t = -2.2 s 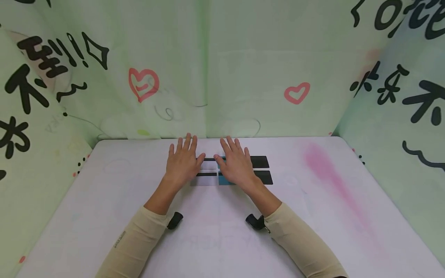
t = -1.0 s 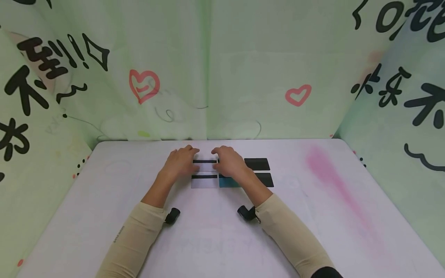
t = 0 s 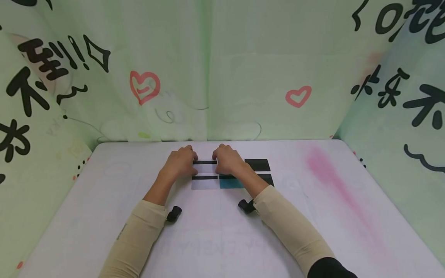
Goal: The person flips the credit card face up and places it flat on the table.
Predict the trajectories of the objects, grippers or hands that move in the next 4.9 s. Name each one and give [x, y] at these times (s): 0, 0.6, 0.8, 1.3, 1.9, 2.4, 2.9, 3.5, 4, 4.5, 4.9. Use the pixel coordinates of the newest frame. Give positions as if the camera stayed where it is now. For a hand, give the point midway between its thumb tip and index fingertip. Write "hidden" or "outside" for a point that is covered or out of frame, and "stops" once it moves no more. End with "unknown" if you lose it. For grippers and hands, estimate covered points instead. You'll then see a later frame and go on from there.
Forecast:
pale lavender credit card: [205, 167] [205, 167] [205, 167] [205, 167] [204, 166] [203, 165] [204, 162] [208, 162] [212, 162] stops
right hand: [222, 164] [222, 163] [222, 163] [223, 164] [220, 163] [219, 161] [219, 159] [223, 158] [224, 156] stops

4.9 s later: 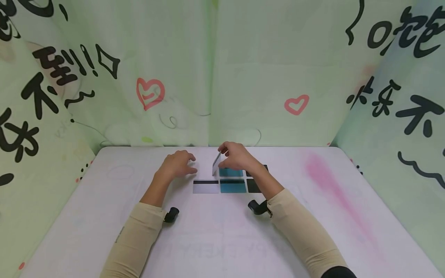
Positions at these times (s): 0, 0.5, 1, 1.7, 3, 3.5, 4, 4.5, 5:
pale lavender credit card: [217, 163] [218, 161] [217, 161] [215, 161] [209, 162] [207, 162] stops
right hand: [225, 158] [224, 157] [222, 157] [219, 159] [215, 164] stops

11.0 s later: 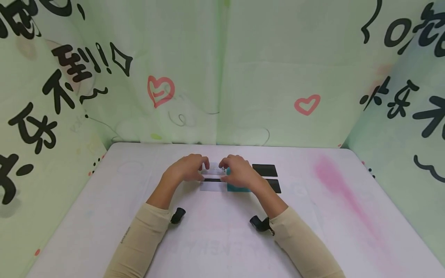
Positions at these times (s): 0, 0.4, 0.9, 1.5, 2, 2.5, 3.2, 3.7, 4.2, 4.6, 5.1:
left hand: [212, 174] [212, 178] [211, 180] stops
right hand: [227, 173] [227, 176] [226, 179] [226, 180] [227, 182] stops

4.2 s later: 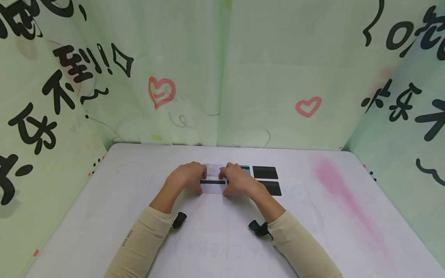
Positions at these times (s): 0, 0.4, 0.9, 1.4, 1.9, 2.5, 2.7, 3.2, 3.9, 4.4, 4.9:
pale lavender credit card: [213, 187] [213, 187] [213, 186] [213, 184] [214, 182] [217, 179] [219, 179] stops
right hand: [228, 185] [228, 186] [228, 185] [227, 183] [227, 180] [230, 174] [231, 173] [231, 170] [231, 170] [229, 171] [223, 173]

